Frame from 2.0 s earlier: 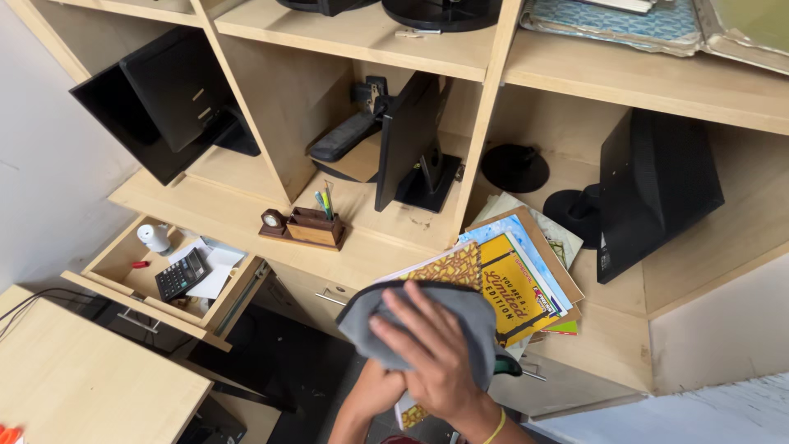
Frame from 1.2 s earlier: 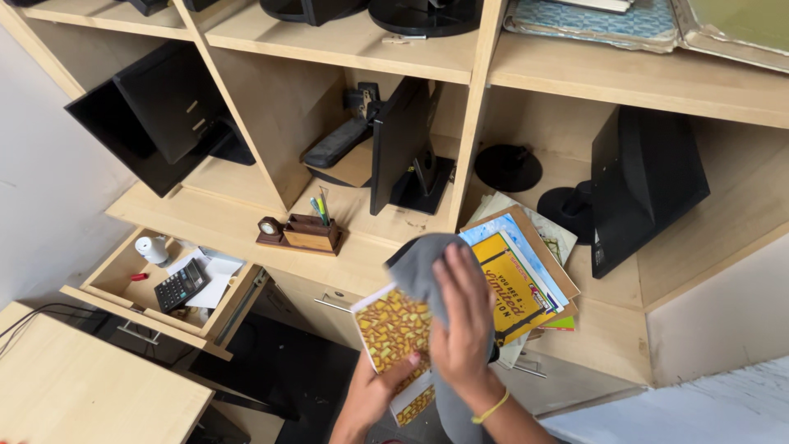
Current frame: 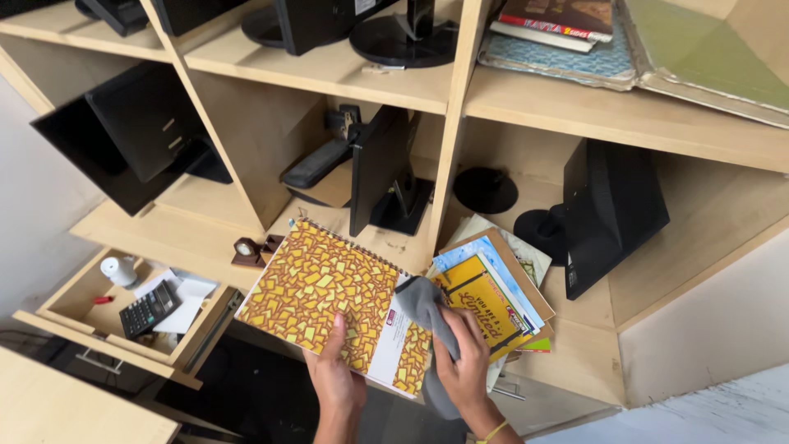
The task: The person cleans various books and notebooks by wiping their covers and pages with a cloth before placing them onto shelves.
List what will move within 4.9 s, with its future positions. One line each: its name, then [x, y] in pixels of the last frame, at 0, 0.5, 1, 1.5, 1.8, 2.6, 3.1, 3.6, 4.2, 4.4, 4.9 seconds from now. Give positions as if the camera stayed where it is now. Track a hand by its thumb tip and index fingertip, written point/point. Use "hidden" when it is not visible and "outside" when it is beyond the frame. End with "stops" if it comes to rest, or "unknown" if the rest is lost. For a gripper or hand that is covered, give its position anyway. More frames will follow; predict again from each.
grey and green cleaning cloth: [432, 323] [462, 353] [442, 341] [498, 400] [536, 398] [563, 347] [564, 328] [556, 334] [556, 324] [551, 327] [557, 352]
yellow mosaic-patterned spiral notebook: [335, 306] [324, 285] [380, 281] [521, 264] [561, 247] [617, 117] [594, 14] [572, 19] [582, 15] [582, 14] hidden
left hand: [337, 319]/[323, 300] [327, 302]/[310, 285] [391, 293]/[385, 278] [509, 372]/[526, 291] [507, 337]/[567, 300] [583, 189]/[620, 180] [551, 26]/[591, 17] [558, 40]/[575, 23] [560, 44]/[571, 0] [571, 39]/outside [421, 252]/[429, 242]
right hand: [439, 332]/[440, 309] [494, 338]/[492, 306] [419, 375]/[453, 333] [538, 351]/[544, 336] [587, 343]/[582, 322] [581, 326]/[570, 305] [579, 305]/[567, 291] [566, 307]/[553, 299] [565, 297]/[552, 293] [562, 301]/[549, 296] [596, 302]/[587, 293]

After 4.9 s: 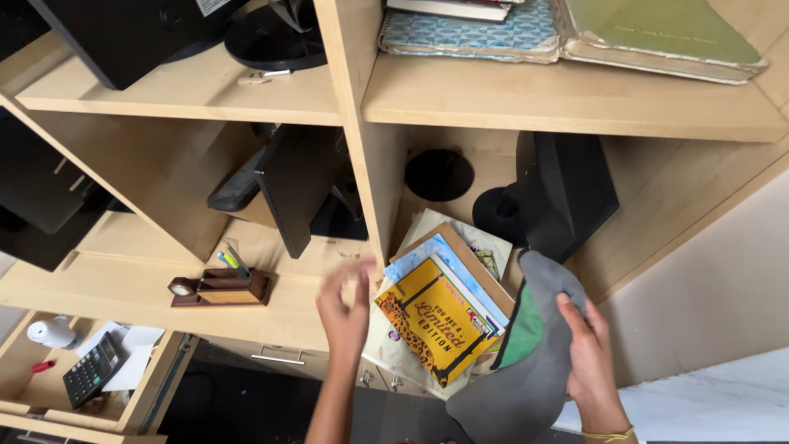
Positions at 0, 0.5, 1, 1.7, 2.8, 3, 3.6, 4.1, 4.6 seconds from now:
grey and green cleaning cloth: [528, 358] [532, 389] [537, 395] [433, 362] [421, 381] [408, 406] [441, 392] [474, 435] [432, 417]
yellow Limited Edition notebook with teal bicycle back: [438, 319] [442, 310] [428, 339] [416, 425] [412, 328] [374, 333] [388, 347] [424, 376] [349, 336]
left hand: [363, 274]/[370, 262] [414, 325]/[409, 325] [414, 335]/[420, 330] [416, 378]/[421, 362] [372, 363]/[380, 331] [320, 351]/[337, 318] [334, 351]/[362, 324] [368, 354]/[377, 341] [316, 354]/[328, 338]
right hand: [563, 299]/[555, 287] [570, 332]/[561, 317] [572, 339]/[562, 325] [417, 365]/[413, 312] [395, 403]/[396, 353] outside/[373, 405] [430, 409]/[429, 389] [496, 357]/[499, 333] [421, 405]/[427, 373]

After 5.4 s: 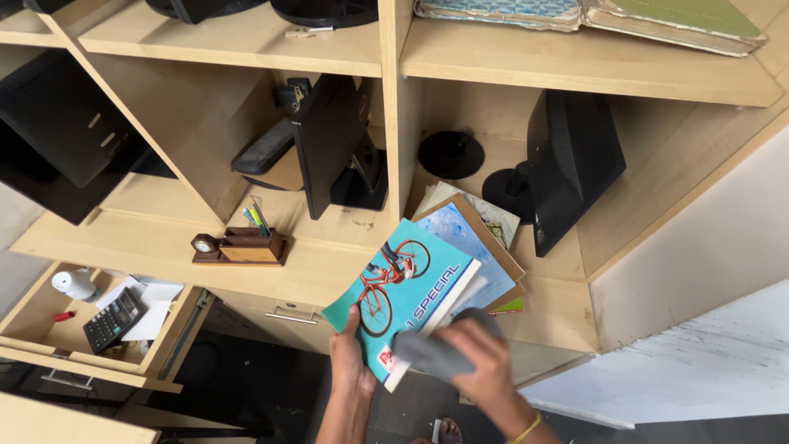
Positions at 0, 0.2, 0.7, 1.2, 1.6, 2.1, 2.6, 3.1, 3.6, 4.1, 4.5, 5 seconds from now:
grey and green cleaning cloth: [444, 349] [482, 346] [442, 350] [464, 332] [466, 328] [506, 303] [506, 301] [516, 309] [530, 305] [521, 307] [509, 283] [337, 341]
yellow Limited Edition notebook with teal bicycle back: [402, 300] [398, 310] [427, 297] [421, 338] [429, 328] [515, 132] outside outside outside stops
blue watercolor spiral notebook with white back: [469, 253] [469, 253] [469, 253] [469, 253] [469, 253] [469, 253] [469, 253] [469, 253] [468, 248] [463, 253] [392, 294] [299, 411]
left hand: [350, 306]/[363, 300] [343, 310]/[356, 307] [382, 327]/[396, 323] [422, 340]/[419, 315] [393, 350]/[425, 314] [466, 200]/[543, 156] outside outside [431, 271]/[412, 268] [454, 270]/[441, 255] [387, 312]/[382, 286] [308, 372]/[320, 346]
right hand: [445, 351]/[443, 330] [504, 310]/[515, 291] [402, 357]/[414, 319] [450, 323]/[443, 287] [490, 309]/[493, 274] [507, 300]/[510, 282] [510, 307]/[509, 290] [520, 313]/[520, 299] [531, 285]/[529, 274] [527, 273]/[524, 266] [519, 230]/[508, 230] [315, 312]/[320, 262]

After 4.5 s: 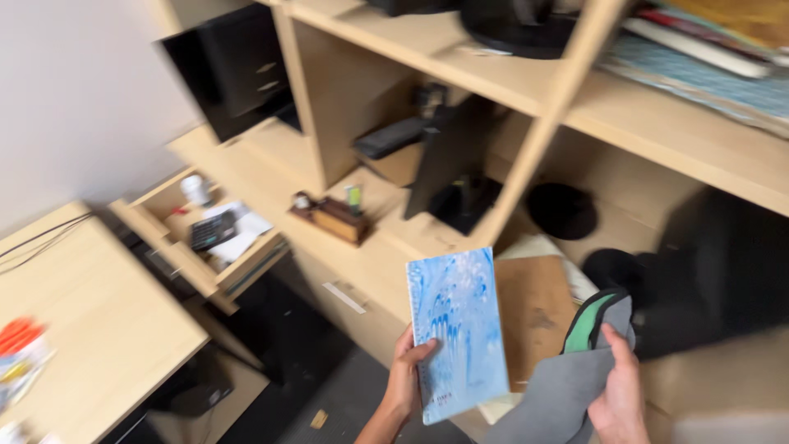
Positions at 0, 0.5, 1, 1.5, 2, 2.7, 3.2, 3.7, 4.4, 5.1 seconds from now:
grey and green cleaning cloth: [573, 376] [383, 350] [362, 359] [394, 344] [402, 377] [380, 366] [388, 433] [414, 401] [391, 388] [443, 374]
blue watercolor spiral notebook with white back: [457, 333] [365, 379] [349, 388] [362, 369] [360, 348] [326, 310] [374, 284] [306, 302] [376, 391] [413, 369]
left hand: [436, 343]/[440, 315] [344, 363]/[361, 343] [334, 394]/[349, 368] [342, 386]/[350, 371] [324, 351]/[351, 343] [275, 316]/[318, 305] [330, 319]/[311, 296] [312, 331]/[307, 316] [367, 431]/[385, 371] [394, 390]/[400, 358]
right hand: [610, 327]/[595, 320] [377, 313]/[399, 269] [332, 334]/[333, 297] [393, 311]/[400, 276] [390, 338]/[382, 306] [362, 398]/[346, 365] [416, 339]/[419, 321] [443, 333]/[447, 317] [395, 328]/[400, 294] [425, 343]/[440, 317]

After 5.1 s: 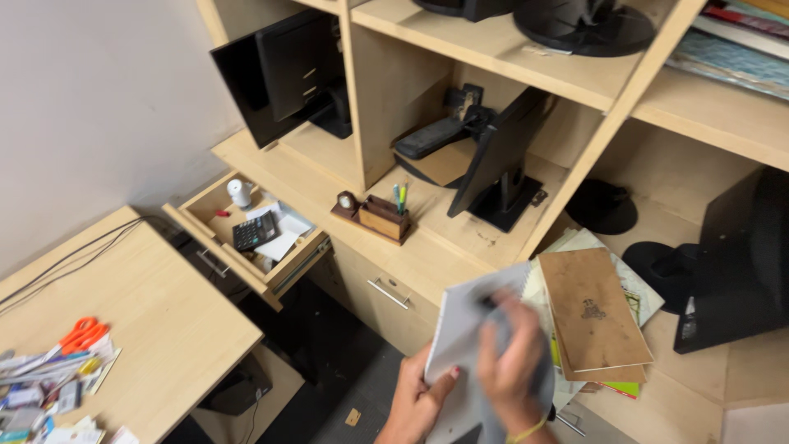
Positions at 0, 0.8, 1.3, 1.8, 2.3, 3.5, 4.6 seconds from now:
grey and green cleaning cloth: [512, 352] [554, 406] outside [750, 202] [785, 197] [590, 399] [699, 401]
blue watercolor spiral notebook with white back: [475, 352] [575, 285] outside [758, 20] [782, 15] [782, 15] hidden
brown indi village notebook: [593, 310] [593, 310] [593, 310] [593, 310] [593, 310] [564, 319] [558, 353]
left hand: [458, 371]/[461, 341] [556, 305]/[543, 283] [537, 347]/[548, 311] [486, 355]/[495, 333] [491, 347]/[503, 326] [532, 349]/[523, 328] [519, 397]/[515, 341]
right hand: [491, 324]/[506, 299] [586, 369]/[616, 340] outside [712, 69]/[780, 40] outside [587, 368]/[613, 351] [736, 344]/[737, 328]

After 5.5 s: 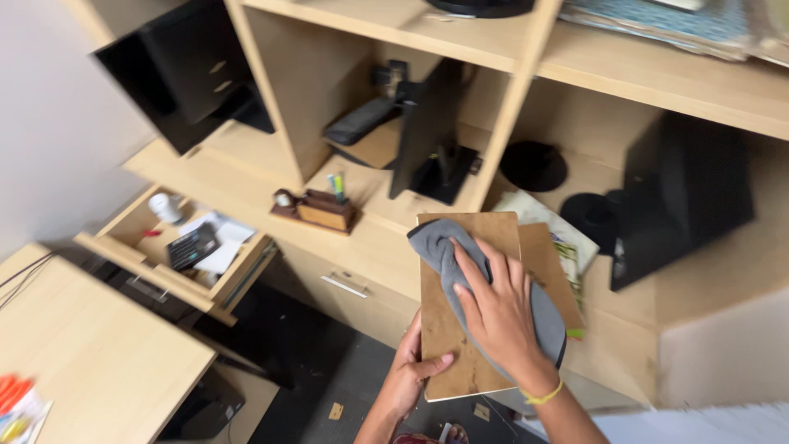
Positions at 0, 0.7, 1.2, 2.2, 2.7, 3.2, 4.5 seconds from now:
grey and green cleaning cloth: [487, 294] [458, 312] [441, 315] [275, 357] [350, 351] [488, 355] [609, 361]
brown indi village notebook: [471, 308] [422, 339] [421, 342] [259, 335] [325, 328] [400, 351] [512, 279]
left hand: [453, 359]/[438, 299] [402, 378]/[391, 326] [402, 375]/[389, 328] [246, 398]/[227, 361] [303, 380]/[288, 346] [385, 398]/[363, 353] [483, 309]/[470, 280]
right hand: [458, 287]/[457, 243] [438, 275]/[431, 241] [418, 292]/[405, 256] [261, 375]/[201, 362] [346, 368]/[299, 346] [469, 342]/[440, 299] [543, 373]/[548, 321]

